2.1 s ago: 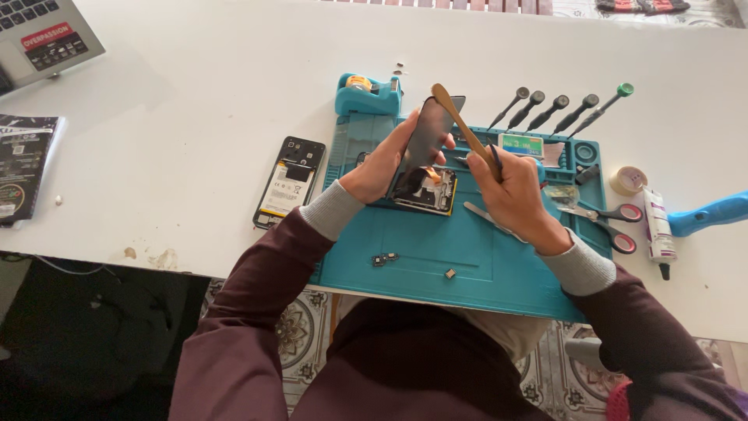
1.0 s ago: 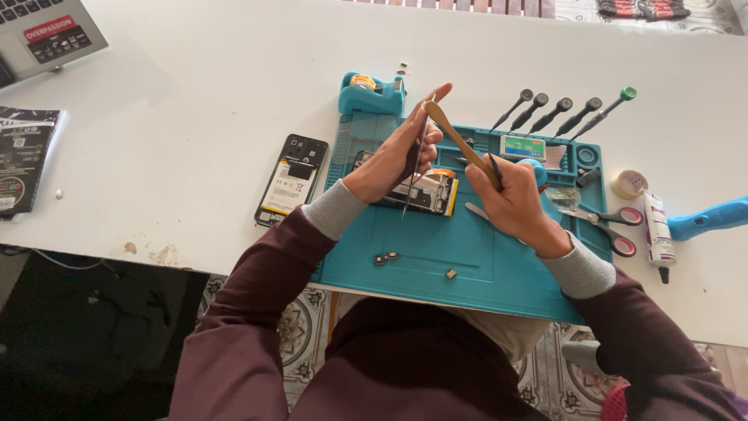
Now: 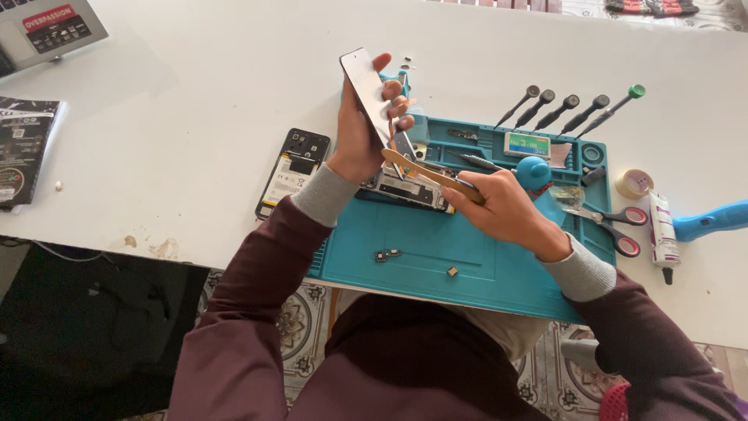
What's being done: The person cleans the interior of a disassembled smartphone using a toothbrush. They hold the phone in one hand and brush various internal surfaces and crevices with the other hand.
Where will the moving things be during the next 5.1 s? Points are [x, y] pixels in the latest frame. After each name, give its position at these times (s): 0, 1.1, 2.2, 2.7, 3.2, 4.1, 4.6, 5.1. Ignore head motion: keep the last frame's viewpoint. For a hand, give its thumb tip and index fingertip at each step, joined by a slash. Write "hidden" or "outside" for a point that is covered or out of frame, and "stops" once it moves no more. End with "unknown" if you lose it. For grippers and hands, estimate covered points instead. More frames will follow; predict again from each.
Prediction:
phone display panel with orange flex cable: [373, 110] [351, 103] [371, 103] [400, 128] [396, 126] [424, 166] [377, 110] [351, 99]
wooden toothbrush: [432, 175] [430, 174] [448, 150] [456, 140] [457, 141] [460, 141] [446, 150] [430, 169]
left hand: [351, 70]/[391, 59] [279, 78]/[341, 70] [313, 69]/[386, 54] [356, 69]/[430, 77] [341, 74]/[418, 68] [403, 101]/[472, 118] [321, 64]/[387, 43] [285, 82]/[333, 45]
right hand: [446, 191]/[465, 207] [446, 191]/[463, 206] [457, 171]/[474, 192] [464, 162]/[478, 181] [465, 163]/[479, 186] [468, 162]/[480, 183] [455, 170]/[471, 191] [442, 187]/[463, 206]

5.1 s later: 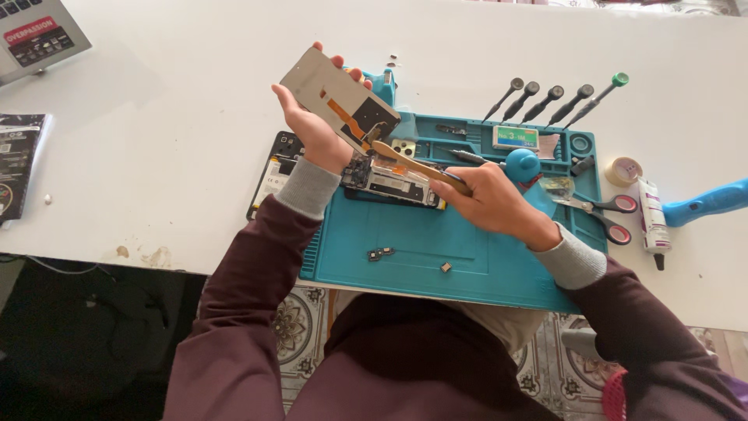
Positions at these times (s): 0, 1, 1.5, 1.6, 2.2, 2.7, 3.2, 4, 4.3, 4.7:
phone display panel with orange flex cable: [339, 99] [347, 103] [398, 148] [394, 145] [387, 132] [397, 150] [396, 149] [363, 120] [342, 106] [334, 103]
wooden toothbrush: [421, 167] [421, 168] [419, 171] [419, 173] [424, 166] [426, 157] [435, 144] [430, 149] [418, 168] [417, 164]
left hand: [272, 85]/[318, 46] [275, 83]/[345, 51] [344, 80]/[417, 72] [339, 80]/[414, 73] [324, 78]/[388, 66] [360, 86]/[422, 76] [389, 136]/[421, 82] [352, 108]/[363, 49] [329, 94]/[328, 39] [316, 92]/[310, 43]
right hand: [434, 185]/[455, 203] [435, 184]/[460, 199] [433, 188]/[460, 200] [433, 188]/[461, 201] [442, 179]/[464, 195] [441, 171]/[461, 190] [449, 158]/[464, 183] [445, 166]/[463, 189] [436, 182]/[460, 200] [435, 176]/[456, 199]

